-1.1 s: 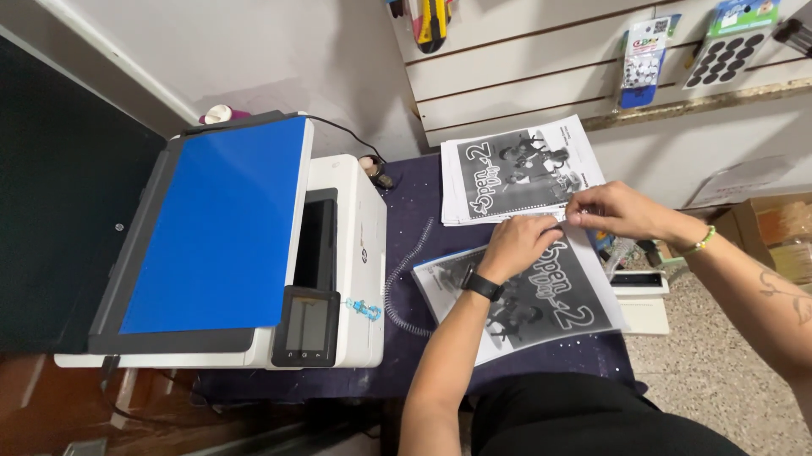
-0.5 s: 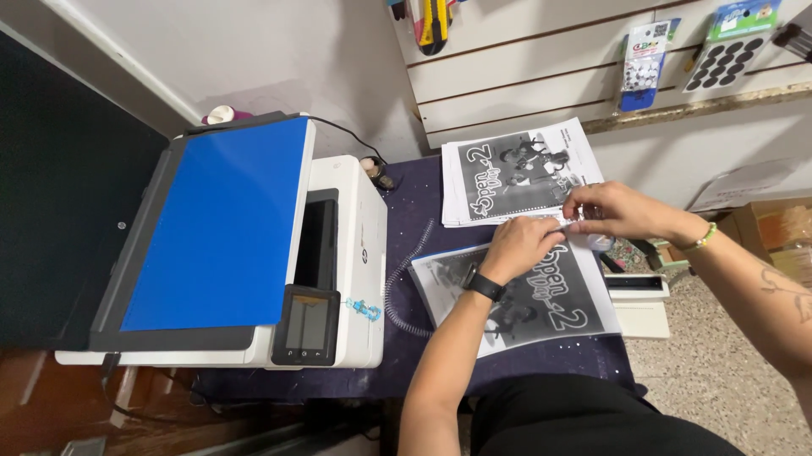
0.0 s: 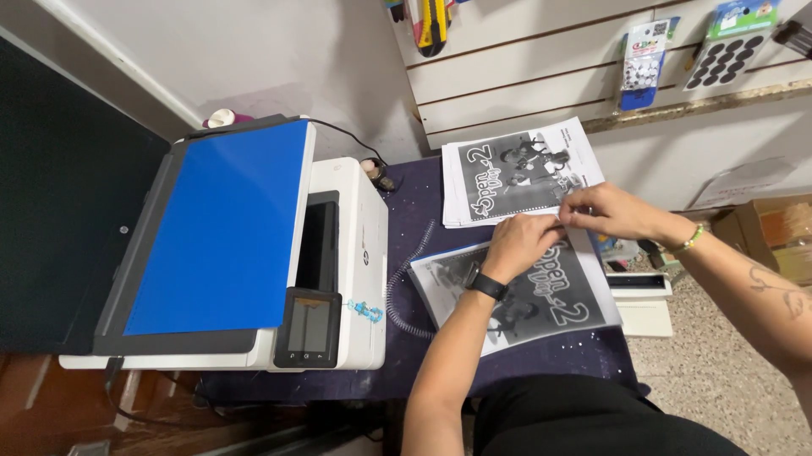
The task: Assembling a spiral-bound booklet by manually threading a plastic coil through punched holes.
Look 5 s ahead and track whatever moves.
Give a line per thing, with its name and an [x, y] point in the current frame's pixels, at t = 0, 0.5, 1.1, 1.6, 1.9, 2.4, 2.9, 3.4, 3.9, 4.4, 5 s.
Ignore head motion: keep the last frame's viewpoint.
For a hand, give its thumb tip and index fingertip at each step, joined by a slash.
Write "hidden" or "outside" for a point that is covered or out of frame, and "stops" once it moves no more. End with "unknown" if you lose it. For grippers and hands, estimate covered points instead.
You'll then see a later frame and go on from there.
booklet with clear front cover and blue back: [518, 285] [527, 266] [507, 252] [506, 251] [490, 240] [488, 229] stops
clear plastic spiral coil: [577, 213] [580, 184] [576, 179] stops
left hand: [557, 230]/[554, 229] [540, 222]/[537, 203] [534, 211]/[527, 201] [534, 211]/[528, 197] [527, 203]/[531, 194] [500, 210]/[509, 190] [502, 209]/[516, 187] [504, 207]/[514, 186] [503, 206]/[513, 185] [544, 198]/[535, 184] [547, 187]/[542, 183]
right hand: [559, 222]/[562, 219] [561, 194]/[558, 186] [564, 186]/[564, 192] [560, 193]/[555, 181] [557, 191]/[556, 177] [561, 184]/[558, 172] [562, 192]/[558, 176] [562, 176]/[556, 177] stops

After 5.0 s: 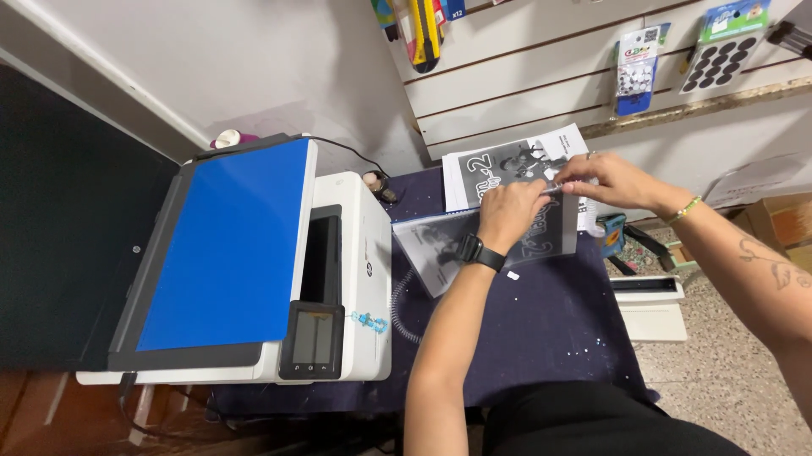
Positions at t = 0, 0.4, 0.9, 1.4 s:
right hand: [560, 190]/[553, 182] [556, 195]/[552, 180] [556, 185]/[555, 180] [565, 175]/[557, 147]

